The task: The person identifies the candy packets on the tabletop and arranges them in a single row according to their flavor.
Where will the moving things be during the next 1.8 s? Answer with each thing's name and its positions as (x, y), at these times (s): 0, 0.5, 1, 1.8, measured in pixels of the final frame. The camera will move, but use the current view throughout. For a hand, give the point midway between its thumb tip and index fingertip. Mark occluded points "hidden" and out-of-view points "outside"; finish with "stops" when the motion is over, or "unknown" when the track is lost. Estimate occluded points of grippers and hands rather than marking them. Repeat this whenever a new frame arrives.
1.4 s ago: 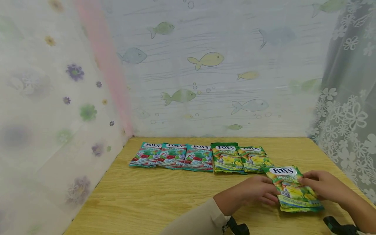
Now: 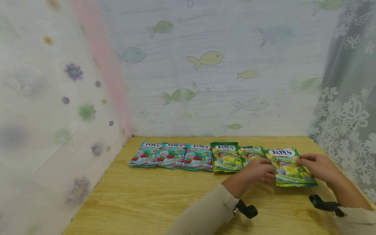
green and yellow Fox's candy packet: (288, 168) (288, 158) (285, 156) (283, 160)

